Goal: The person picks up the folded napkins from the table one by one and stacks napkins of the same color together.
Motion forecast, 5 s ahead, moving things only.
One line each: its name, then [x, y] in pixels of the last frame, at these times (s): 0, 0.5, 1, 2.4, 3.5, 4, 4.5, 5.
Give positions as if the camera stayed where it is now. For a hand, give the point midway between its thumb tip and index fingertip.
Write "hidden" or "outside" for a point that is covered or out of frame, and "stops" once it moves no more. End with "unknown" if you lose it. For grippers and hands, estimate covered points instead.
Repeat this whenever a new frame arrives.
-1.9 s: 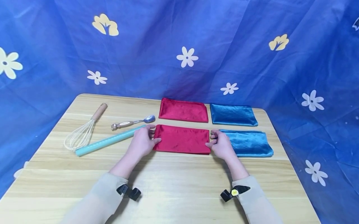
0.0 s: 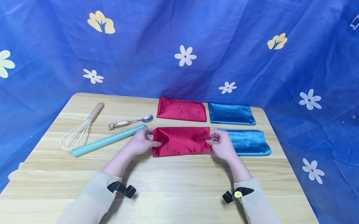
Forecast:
folded red satin napkin: [182, 141] [185, 144] [186, 142] [186, 141] [186, 128] [184, 117] [184, 109] [183, 106]
left hand: [148, 138] [149, 135] [151, 134] [152, 134] [152, 122] [150, 109] [148, 102] [149, 99]
right hand: [197, 140] [202, 142] [201, 141] [202, 136] [202, 124] [202, 114] [200, 108] [199, 104]

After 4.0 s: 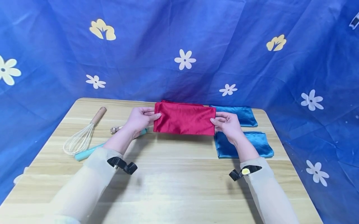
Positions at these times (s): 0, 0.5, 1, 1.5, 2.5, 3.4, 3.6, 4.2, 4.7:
folded red satin napkin: [185, 119] [184, 112] [183, 109] [184, 108] [183, 111] stops
left hand: [150, 112] [149, 105] [150, 102] [151, 103] [152, 106] [151, 107] stops
right hand: [202, 117] [201, 110] [199, 107] [198, 107] [196, 110] [195, 110] [196, 111] stops

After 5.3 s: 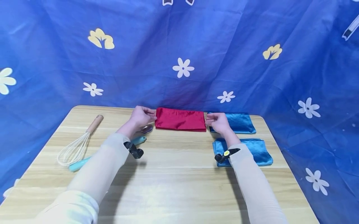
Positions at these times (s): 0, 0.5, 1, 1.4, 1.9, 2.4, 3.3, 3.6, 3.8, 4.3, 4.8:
left hand: [146, 116] [144, 116] [146, 122] [151, 129] [157, 134] [170, 136] [201, 148] [208, 148] [210, 146] [217, 148] [217, 149]
right hand: [197, 119] [204, 119] [208, 125] [217, 130] [232, 133] [245, 137] [258, 145] [257, 147] [256, 149] [257, 153] [256, 152]

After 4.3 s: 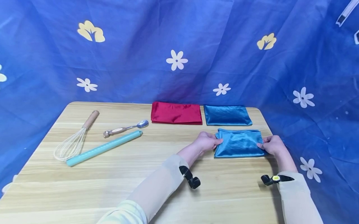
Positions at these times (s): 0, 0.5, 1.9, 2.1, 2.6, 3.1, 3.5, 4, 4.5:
folded blue satin napkin: [240, 144] [241, 144] [239, 144] [238, 144] [239, 144] [239, 142] [237, 135] [235, 129] [234, 123]
left hand: [212, 141] [213, 142] [205, 142] [205, 142] [206, 142] [205, 141] [203, 133] [201, 126] [199, 120]
right hand: [253, 145] [252, 145] [250, 142] [251, 137] [252, 137] [253, 136] [253, 131] [250, 125] [248, 120]

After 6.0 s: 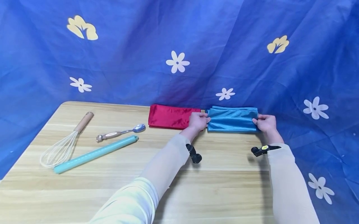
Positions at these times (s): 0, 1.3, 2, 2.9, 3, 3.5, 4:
left hand: [200, 117] [200, 119] [200, 118] [196, 110] [194, 109] [183, 100] [172, 101]
right hand: [246, 118] [244, 118] [245, 118] [248, 117] [247, 116] [237, 110] [223, 112]

